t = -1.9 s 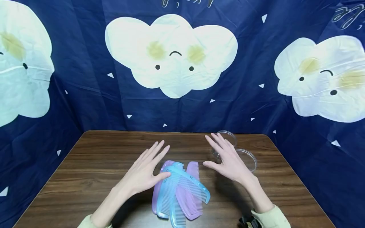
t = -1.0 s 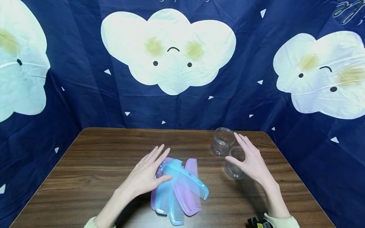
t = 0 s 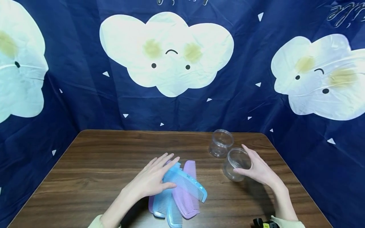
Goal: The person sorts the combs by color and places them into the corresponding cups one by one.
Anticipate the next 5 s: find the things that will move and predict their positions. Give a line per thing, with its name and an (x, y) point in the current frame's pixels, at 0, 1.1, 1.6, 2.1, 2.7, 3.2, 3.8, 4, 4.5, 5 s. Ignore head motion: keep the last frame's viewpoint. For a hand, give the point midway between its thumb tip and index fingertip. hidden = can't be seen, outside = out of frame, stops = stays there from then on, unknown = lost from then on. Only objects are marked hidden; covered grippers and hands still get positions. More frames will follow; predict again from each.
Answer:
clear plastic cup: (236, 164) (231, 164) (227, 165) (224, 164) (220, 162) (217, 162) (217, 161) (216, 161) (213, 163) (213, 162)
blue comb: (186, 182) (186, 182) (186, 182) (189, 182) (189, 182) (188, 176) (195, 165) (197, 160) (200, 145) (207, 135)
left hand: (172, 172) (180, 183) (181, 185) (183, 185) (182, 184) (181, 179) (188, 166) (190, 161) (195, 146) (203, 133)
right hand: (234, 158) (228, 159) (222, 158) (220, 158) (216, 158) (213, 158) (213, 158) (212, 158) (208, 159) (208, 160)

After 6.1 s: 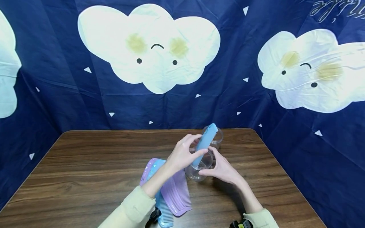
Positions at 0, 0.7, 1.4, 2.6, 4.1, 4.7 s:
blue comb: (204, 144) (206, 152) (206, 157) stops
blue comb: (153, 176) (153, 176) (153, 176) (153, 176) (153, 190) (155, 185)
left hand: (200, 144) (202, 151) (194, 149) (165, 159) (154, 177) (154, 175)

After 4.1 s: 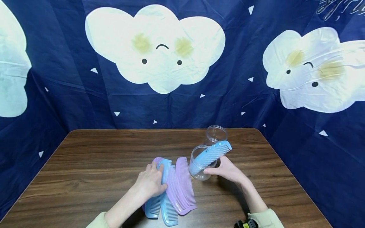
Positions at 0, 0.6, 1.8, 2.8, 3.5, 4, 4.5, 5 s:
blue comb: (159, 187) (161, 183) (179, 152) (199, 131) (204, 137) (206, 142) (205, 148) (209, 153)
left hand: (159, 176) (159, 173) (177, 143) (196, 126) (202, 130) (203, 136) (202, 140) (194, 138)

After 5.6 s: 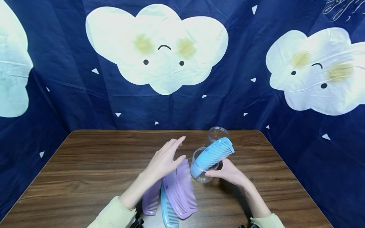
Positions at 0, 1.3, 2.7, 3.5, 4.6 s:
blue comb: (167, 201) (167, 201) (167, 201) (170, 194) (172, 195)
left hand: (180, 147) (169, 183) (170, 220) (173, 222) (166, 217)

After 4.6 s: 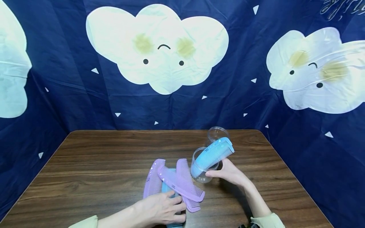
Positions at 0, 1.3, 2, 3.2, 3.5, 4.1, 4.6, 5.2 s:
blue comb: (172, 195) (185, 191) (195, 150) (210, 144) (210, 148) (242, 150) stops
left hand: (166, 217) (182, 193) (189, 150) (206, 136) (207, 139) (192, 145) (187, 159) (184, 175)

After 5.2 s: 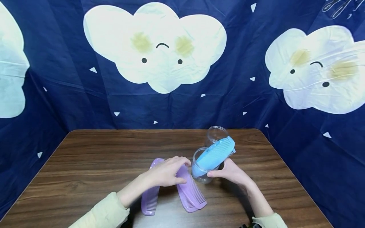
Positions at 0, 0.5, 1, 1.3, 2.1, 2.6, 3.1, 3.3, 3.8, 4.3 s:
clear plastic cup: (206, 165) (216, 166) (226, 164) (230, 162) (236, 155) (235, 153) stops
purple comb: (189, 186) (189, 186) (189, 187) (188, 186) (185, 187) (183, 184) (176, 173) (172, 169) (162, 166) (151, 161)
left hand: (183, 174) (185, 186) (180, 188) (181, 187) (177, 186) (179, 183) (181, 172) (179, 169) (174, 165) (167, 159)
right hand: (205, 164) (217, 164) (228, 163) (234, 160) (238, 154) (237, 153) (239, 149) (244, 148) (270, 136) (251, 124)

